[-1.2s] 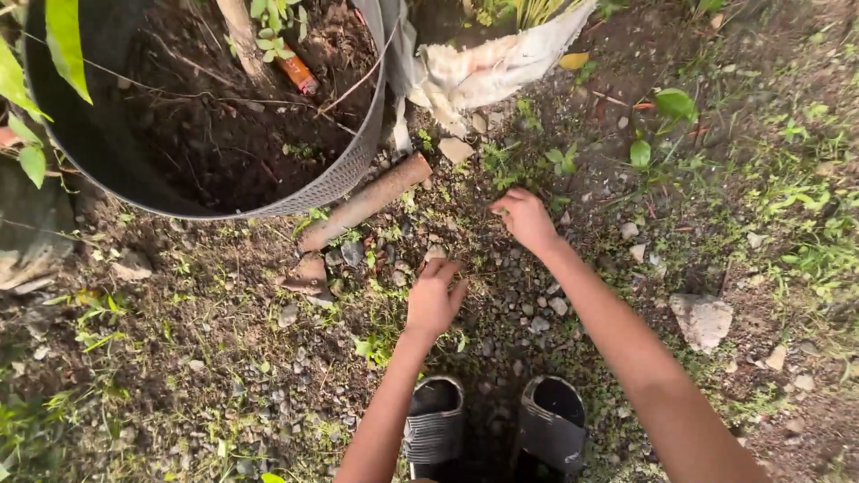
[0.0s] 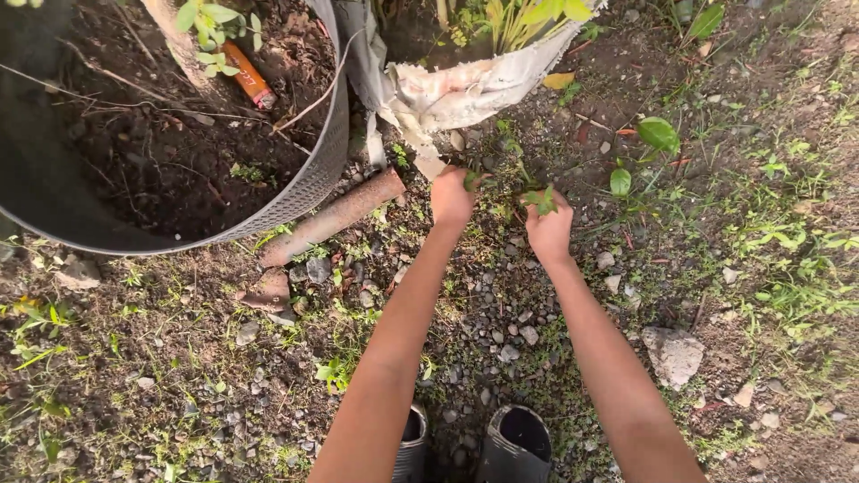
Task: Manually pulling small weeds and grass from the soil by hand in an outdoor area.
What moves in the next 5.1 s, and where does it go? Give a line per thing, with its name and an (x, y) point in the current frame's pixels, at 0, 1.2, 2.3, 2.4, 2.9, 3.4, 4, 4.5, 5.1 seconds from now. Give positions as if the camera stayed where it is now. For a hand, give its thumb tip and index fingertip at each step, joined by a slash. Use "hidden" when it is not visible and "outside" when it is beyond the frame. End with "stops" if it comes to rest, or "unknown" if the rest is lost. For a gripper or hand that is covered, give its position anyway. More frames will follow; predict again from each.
broad-leaved green weed: (540, 200) (430, 259) hidden hidden hidden hidden hidden hidden hidden
left hand: (475, 183)/(473, 179) (469, 362)/(467, 319) (521, 249)/(523, 221) (529, 247)/(535, 224) (535, 235)/(528, 244) (494, 215)/(488, 189) (471, 308)/(467, 299) (440, 266)/(437, 244) (434, 190)/(424, 185)
right hand: (532, 197)/(527, 200) (438, 274)/(427, 267) (628, 244)/(639, 237) (626, 249)/(639, 237) (576, 317)/(555, 313) (467, 393)/(463, 402) (507, 329)/(514, 324) (482, 217)/(480, 216) (520, 194)/(524, 194)

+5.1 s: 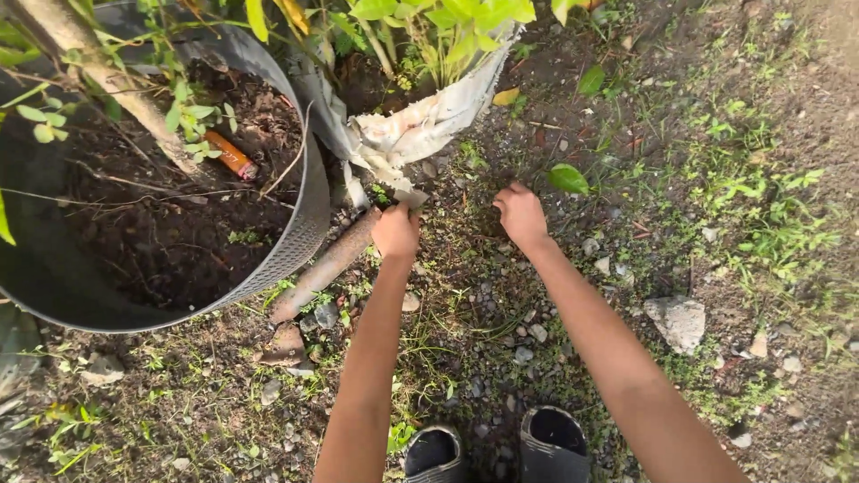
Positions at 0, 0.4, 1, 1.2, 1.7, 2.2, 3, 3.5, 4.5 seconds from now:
clump of tiny-leaved weeds: hidden hidden (600, 303) (600, 303) (638, 316) (683, 301) hidden hidden hidden
left hand: (417, 215)/(407, 213) (474, 241)/(474, 241) (547, 308)/(550, 301) (558, 311)/(564, 302) (581, 319)/(592, 300) (612, 351)/(616, 329) (619, 340)/(638, 341) (623, 348)/(628, 348) (595, 369)/(593, 346)
right hand: (496, 201)/(499, 200) (554, 261)/(557, 261) (587, 305)/(595, 297) (589, 312)/(587, 307) (639, 326)/(641, 326) (670, 322)/(685, 290) (704, 362)/(710, 354) (673, 371)/(695, 359) (693, 349)/(744, 301)

